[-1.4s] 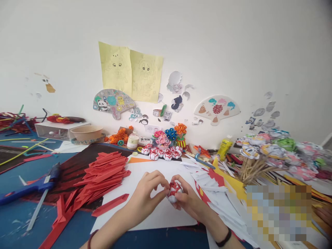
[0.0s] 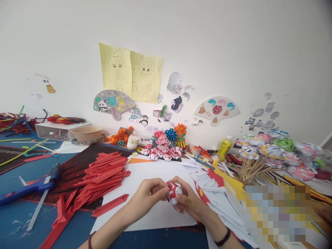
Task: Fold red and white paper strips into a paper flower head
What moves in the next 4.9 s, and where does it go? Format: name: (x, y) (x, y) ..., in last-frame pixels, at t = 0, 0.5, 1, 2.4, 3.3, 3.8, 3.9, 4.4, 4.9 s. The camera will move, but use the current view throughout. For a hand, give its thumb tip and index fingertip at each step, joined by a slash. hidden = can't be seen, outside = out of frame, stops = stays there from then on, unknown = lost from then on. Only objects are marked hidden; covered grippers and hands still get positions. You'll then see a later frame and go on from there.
left hand: (170, 188)/(169, 196) (174, 191)/(169, 195) (172, 189)/(169, 195) (163, 190)/(166, 193) (161, 188)/(162, 193) (161, 192)/(163, 197) (161, 192)/(163, 197) (161, 190)/(162, 198) (160, 189)/(159, 194)
right hand: (177, 195)/(171, 188) (177, 196)/(171, 190) (176, 195)/(167, 186) (171, 194)/(163, 177) (169, 201)/(162, 179) (169, 198)/(162, 185) (169, 197)/(162, 187) (170, 199)/(167, 191) (170, 196)/(163, 188)

